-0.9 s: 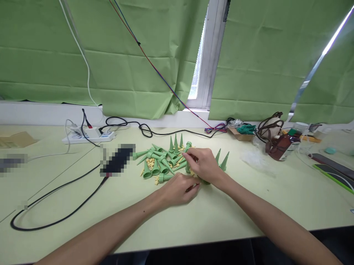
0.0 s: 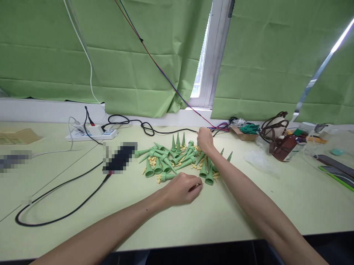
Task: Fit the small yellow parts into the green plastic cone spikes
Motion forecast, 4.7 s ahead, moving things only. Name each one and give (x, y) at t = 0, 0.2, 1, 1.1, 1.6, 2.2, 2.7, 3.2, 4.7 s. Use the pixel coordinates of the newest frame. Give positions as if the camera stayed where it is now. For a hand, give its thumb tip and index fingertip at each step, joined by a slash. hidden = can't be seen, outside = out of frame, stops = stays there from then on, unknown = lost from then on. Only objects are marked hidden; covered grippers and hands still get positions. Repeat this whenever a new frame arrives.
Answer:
left hand: (199, 186)/(196, 193) (199, 186)/(197, 193) (200, 186)/(197, 194) (200, 186)/(197, 194) (200, 186)/(197, 193) (200, 186)/(197, 193) (200, 186)/(197, 193) (200, 186)/(196, 193) (183, 166)/(183, 171)
right hand: (199, 131)/(199, 135) (200, 131)/(199, 135) (202, 134)/(199, 134) (201, 134)/(198, 134) (195, 134)/(195, 134) (201, 147)/(197, 146) (200, 148)/(197, 148) (200, 150)/(197, 149) (197, 151)/(192, 150)

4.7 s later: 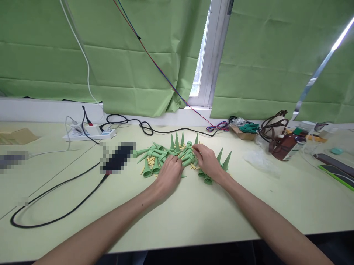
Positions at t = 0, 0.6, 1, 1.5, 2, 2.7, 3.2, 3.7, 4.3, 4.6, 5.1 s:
small yellow plastic part: hidden hidden hidden hidden hidden (187, 157) (188, 157) (189, 156) (192, 149) stops
left hand: (182, 166)/(182, 171) (186, 159)/(185, 161) (185, 158)/(179, 167) (187, 160)/(182, 165) (184, 159)/(182, 164) (187, 160)/(188, 157) (187, 159)/(187, 161) (187, 159)/(188, 162) (183, 154)/(180, 151) (186, 159)/(181, 163) (184, 160)/(180, 166)
right hand: (196, 150)/(191, 149) (195, 151)/(190, 152) (193, 152)/(188, 154) (192, 154)/(187, 155) (191, 155)/(189, 158) (193, 152)/(191, 157) (191, 153)/(191, 159) (190, 154)/(190, 159) (193, 150)/(194, 156) (193, 150)/(194, 156) (191, 152)/(192, 158)

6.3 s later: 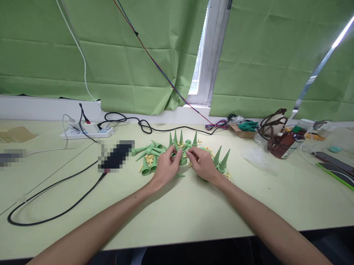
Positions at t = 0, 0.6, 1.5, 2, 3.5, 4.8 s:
green plastic cone spike: (182, 159) (183, 159) (185, 155) (186, 152) (186, 152) (186, 156)
left hand: (183, 151)/(177, 159) (185, 152)/(178, 159) (189, 160)/(188, 155) (185, 157)/(186, 151) (188, 159)/(184, 162) (185, 149)/(186, 161)
right hand: (188, 153)/(188, 158) (188, 152)/(189, 159) (189, 150)/(192, 157) (191, 146)/(194, 154) (190, 148)/(193, 155) (190, 148)/(191, 155)

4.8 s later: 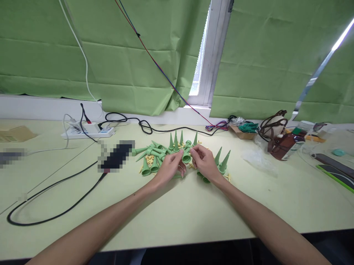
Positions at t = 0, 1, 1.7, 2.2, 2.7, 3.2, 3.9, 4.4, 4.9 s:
left hand: (186, 150)/(186, 162) (187, 159)/(185, 163) (187, 156)/(186, 161) (187, 151)/(191, 166) (189, 155)/(187, 163) (191, 159)/(182, 163) (184, 160)/(188, 158) (183, 158)/(184, 153) (184, 150)/(184, 167)

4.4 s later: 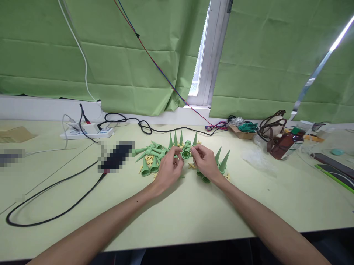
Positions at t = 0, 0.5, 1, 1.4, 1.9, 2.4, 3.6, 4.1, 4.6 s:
green plastic cone spike: (186, 154) (185, 157) (183, 151) (183, 149) (184, 153) (185, 155) (187, 159) (189, 162) (184, 153)
left hand: (183, 158)/(183, 153) (183, 151)/(184, 167) (187, 156)/(183, 166) (188, 157)/(184, 164) (187, 159)/(183, 161) (186, 160)/(188, 160) (186, 153)/(187, 166) (191, 159)/(186, 164) (190, 160)/(177, 164)

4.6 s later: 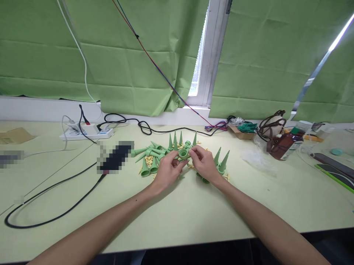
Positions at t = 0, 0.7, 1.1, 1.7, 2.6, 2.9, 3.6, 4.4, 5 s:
green plastic cone spike: (184, 154) (183, 156) (185, 154) (185, 157) (183, 154) (184, 157) (185, 160) (187, 161) (188, 164)
left hand: (190, 161)/(176, 165) (183, 161)/(181, 157) (185, 153)/(183, 163) (186, 154)/(187, 161) (188, 160)/(187, 156) (188, 162)/(188, 160) (187, 162)/(190, 159) (184, 154)/(183, 162) (187, 156)/(181, 162)
right hand: (190, 150)/(190, 156) (189, 151)/(190, 159) (191, 149)/(190, 155) (188, 152)/(188, 158) (189, 152)/(189, 158) (189, 151)/(191, 160) (189, 151)/(196, 162) (192, 148)/(194, 158) (191, 150)/(192, 158)

